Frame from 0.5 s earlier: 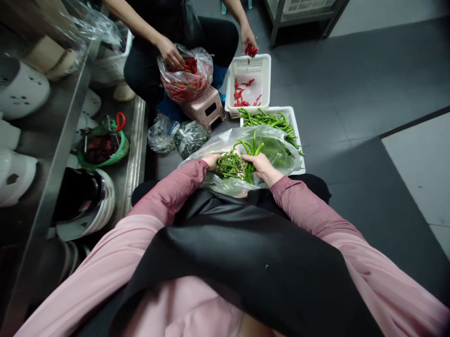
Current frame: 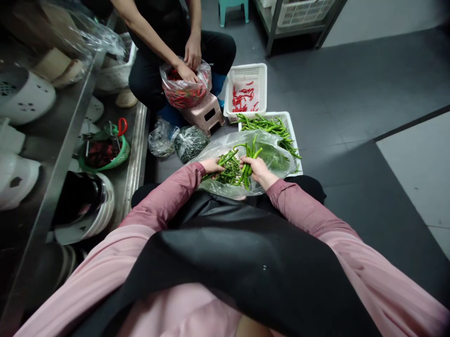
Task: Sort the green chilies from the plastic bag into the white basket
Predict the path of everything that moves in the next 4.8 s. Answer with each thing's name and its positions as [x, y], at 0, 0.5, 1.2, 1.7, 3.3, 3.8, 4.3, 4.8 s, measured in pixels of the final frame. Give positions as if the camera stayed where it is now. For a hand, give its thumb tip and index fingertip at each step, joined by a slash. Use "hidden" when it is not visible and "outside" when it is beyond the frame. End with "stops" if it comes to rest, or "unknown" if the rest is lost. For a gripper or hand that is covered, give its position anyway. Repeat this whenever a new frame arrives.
bunch of green chilies: [248, 163] [242, 162] [233, 165] [232, 166] [238, 169] [226, 170] [336, 116] [273, 151]
left hand: [225, 172]/[225, 167] [229, 171]/[233, 169] [227, 156]/[230, 158] unknown
right hand: [242, 159]/[243, 157] [234, 162]/[236, 161] [229, 166]/[231, 164] [230, 172]/[232, 169] [232, 167]/[230, 163] [223, 181]/[225, 171] [327, 123]/[330, 114] [270, 152]/[268, 152]

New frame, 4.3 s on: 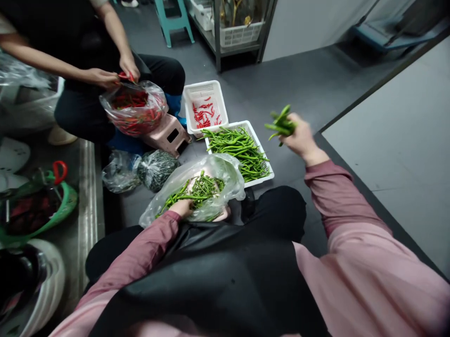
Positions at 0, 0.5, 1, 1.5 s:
bunch of green chilies: [283, 125] [242, 160] hidden hidden
right hand: [277, 132]/[278, 124] [240, 161]/[238, 161] [235, 155]/[234, 155] [228, 139]/[226, 134]

